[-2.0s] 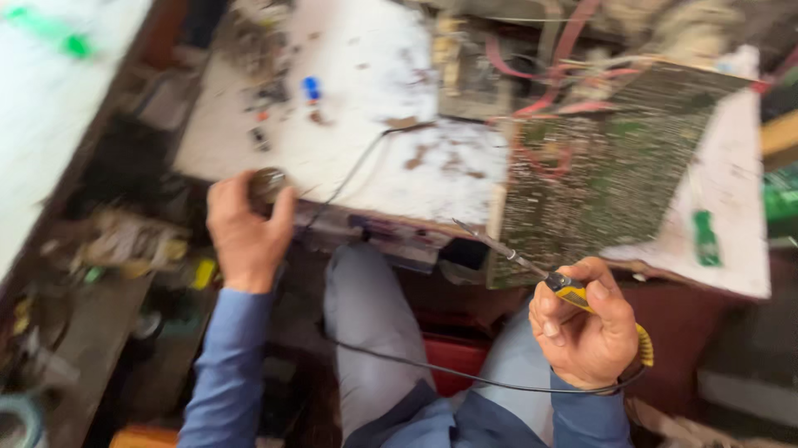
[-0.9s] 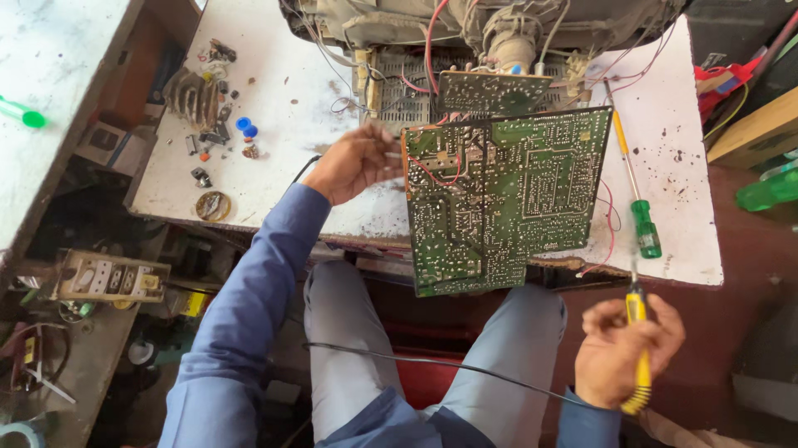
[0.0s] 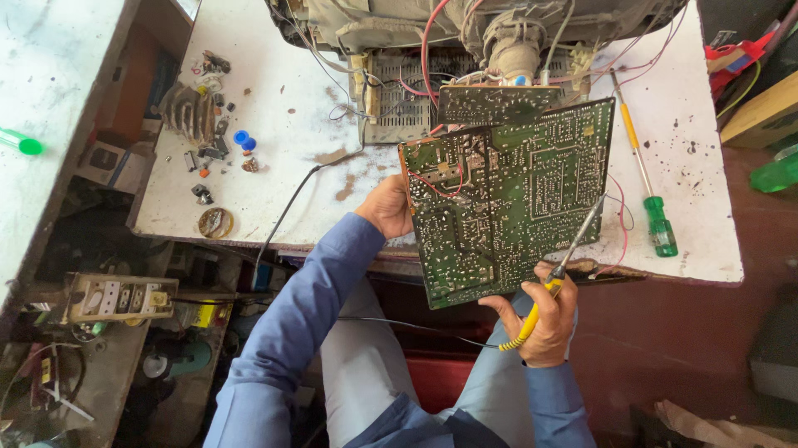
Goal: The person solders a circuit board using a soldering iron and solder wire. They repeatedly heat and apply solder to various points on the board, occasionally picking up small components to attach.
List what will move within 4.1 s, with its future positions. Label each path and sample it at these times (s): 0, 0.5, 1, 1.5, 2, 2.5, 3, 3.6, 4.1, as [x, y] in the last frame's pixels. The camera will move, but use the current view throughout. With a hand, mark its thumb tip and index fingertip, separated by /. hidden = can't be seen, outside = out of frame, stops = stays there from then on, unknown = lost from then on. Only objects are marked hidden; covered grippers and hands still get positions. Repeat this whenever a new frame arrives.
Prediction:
yellow soldering iron: [555, 281] [559, 276] [561, 275] [556, 273] [559, 278] [557, 278] [552, 278] [574, 302] [276, 320]
large green circuit board: [505, 199] [503, 199] [504, 202] [498, 201] [501, 206] [503, 202] [502, 203] [505, 188] [497, 185]
left hand: [428, 180]/[445, 180] [436, 176]/[445, 164] [438, 174]/[447, 173] [432, 175]/[445, 171] [431, 178]/[444, 179] [434, 163]/[450, 166] [435, 164]/[451, 167] [430, 178]/[443, 159] [468, 175]/[478, 168]
right hand: [484, 299]/[530, 283] [488, 298]/[535, 278] [488, 297]/[536, 278] [488, 295]/[534, 277] [487, 296]/[537, 281] [482, 294]/[533, 282] [479, 293]/[528, 282] [582, 337]/[571, 317] [295, 325]/[276, 305]

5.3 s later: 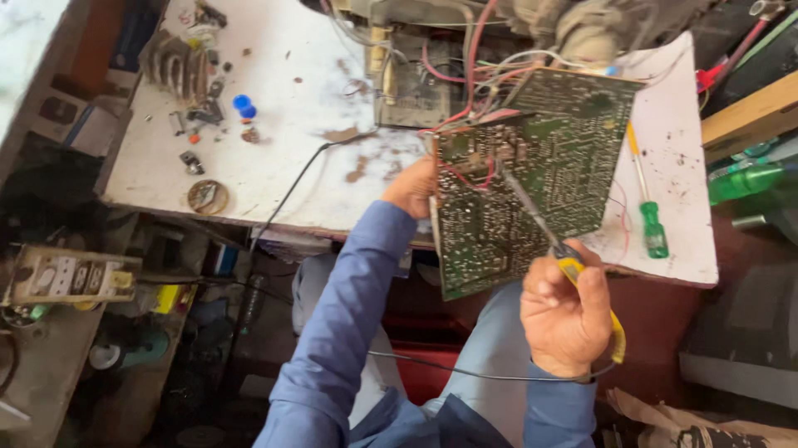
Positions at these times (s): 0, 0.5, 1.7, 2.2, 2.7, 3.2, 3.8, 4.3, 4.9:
yellow soldering iron: [567, 261] [564, 272] [554, 277] [558, 279] [554, 276] [551, 276] [548, 275] [548, 274] [545, 270]
left hand: [461, 165]/[473, 161] [470, 161]/[481, 159] stops
right hand: [598, 272]/[572, 249] [582, 281]/[574, 265] [559, 290]/[567, 271] [568, 292]/[570, 270] [561, 293]/[568, 272] [563, 287]/[560, 268] [559, 286]/[559, 267] stops

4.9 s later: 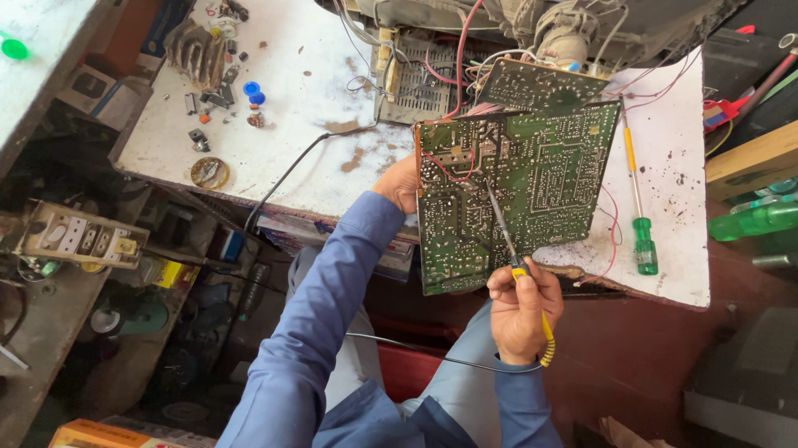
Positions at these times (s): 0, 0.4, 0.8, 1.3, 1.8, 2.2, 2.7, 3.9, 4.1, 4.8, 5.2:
yellow soldering iron: [517, 269] [519, 269] [515, 272] [516, 276] [508, 277] [623, 321] [639, 331] [528, 278] [526, 278] stops
large green circuit board: [511, 194] [516, 194] [513, 194] [512, 193] [514, 193] [495, 195] [483, 181] [511, 194] stops
left hand: [458, 156]/[469, 156] [457, 160]/[468, 155] [454, 162]/[464, 159] [455, 161]/[467, 154] [457, 162]/[468, 156] [434, 117]/[459, 118] [426, 143]/[440, 144] [454, 163]/[466, 158] stops
right hand: [527, 282]/[528, 263] [529, 282]/[529, 264] [519, 284]/[527, 265] [511, 285]/[526, 268] [499, 283]/[507, 268] [637, 341]/[637, 320] [656, 344]/[652, 329] [528, 290]/[538, 270] [527, 289]/[535, 270] [528, 288]/[538, 270] [521, 287]/[532, 267]

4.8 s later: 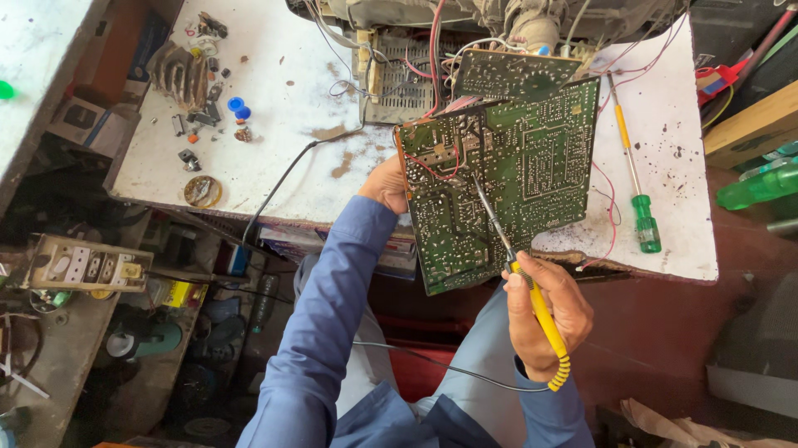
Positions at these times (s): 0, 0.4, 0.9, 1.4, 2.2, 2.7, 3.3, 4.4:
yellow soldering iron: [515, 265] [510, 263] [511, 264] [513, 264] [519, 263] [561, 279] [664, 319] [520, 264]
large green circuit board: [496, 182] [494, 181] [496, 180] [496, 180] [495, 179] [489, 177] [477, 169] [498, 182]
left hand: [436, 158]/[449, 148] [436, 159]/[448, 148] [435, 155]/[447, 150] [434, 155]/[448, 148] [435, 158]/[445, 152] [427, 143]/[440, 139] [408, 129]/[431, 129] [437, 160]/[447, 150]
right hand: [518, 275]/[525, 256] [510, 275]/[518, 254] [513, 277]/[520, 257] [514, 276]/[522, 256] [522, 273]/[525, 253] [575, 292]/[571, 272] [687, 329]/[674, 309] [534, 276]/[532, 254]

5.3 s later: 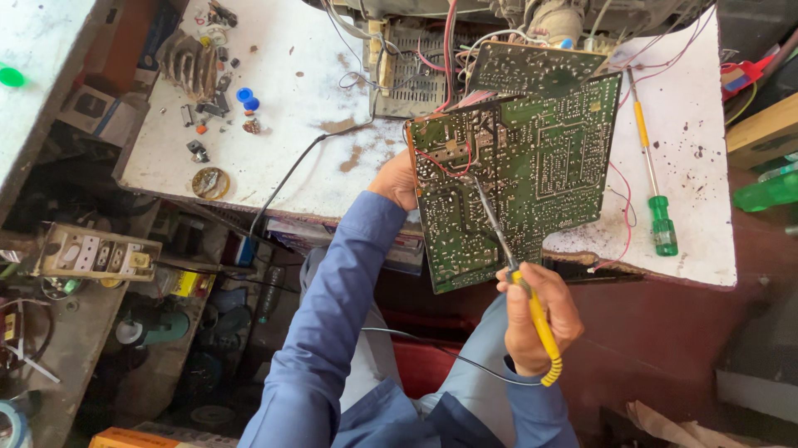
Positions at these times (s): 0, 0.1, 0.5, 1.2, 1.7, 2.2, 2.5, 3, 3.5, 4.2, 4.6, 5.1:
yellow soldering iron: [516, 274] [511, 274] [506, 277] [488, 275] [498, 275] [498, 276] [498, 276] [500, 277] [497, 274] [500, 277] [503, 277] [513, 271]
right hand: [518, 289]/[527, 267] [512, 285]/[522, 267] [503, 283]/[515, 267] [476, 280]/[488, 269] [488, 282]/[501, 267] [492, 282]/[505, 267] [490, 282]/[502, 269] [490, 284]/[503, 269] [489, 281]/[499, 267] [492, 284]/[508, 270] [497, 285]/[511, 269] [514, 285]/[525, 265]

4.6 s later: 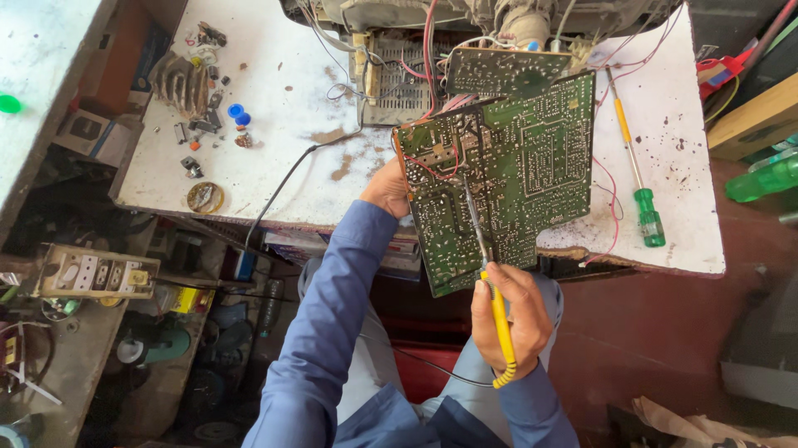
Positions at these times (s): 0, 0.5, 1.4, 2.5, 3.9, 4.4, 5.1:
yellow soldering iron: [487, 274] [497, 268] [499, 265] [491, 274] [496, 274] [514, 267] [508, 268]
left hand: [437, 159]/[449, 149] [434, 158]/[445, 152] [431, 159]/[442, 151] [433, 159]/[445, 155] [419, 144]/[445, 153] [421, 145]/[446, 156] [435, 159]/[450, 159]
right hand: [482, 282]/[495, 265] [499, 281]/[509, 262] [499, 279]/[510, 258] [487, 284]/[499, 267] [497, 288]/[507, 267] [524, 281]/[523, 259] [527, 276]/[516, 263]

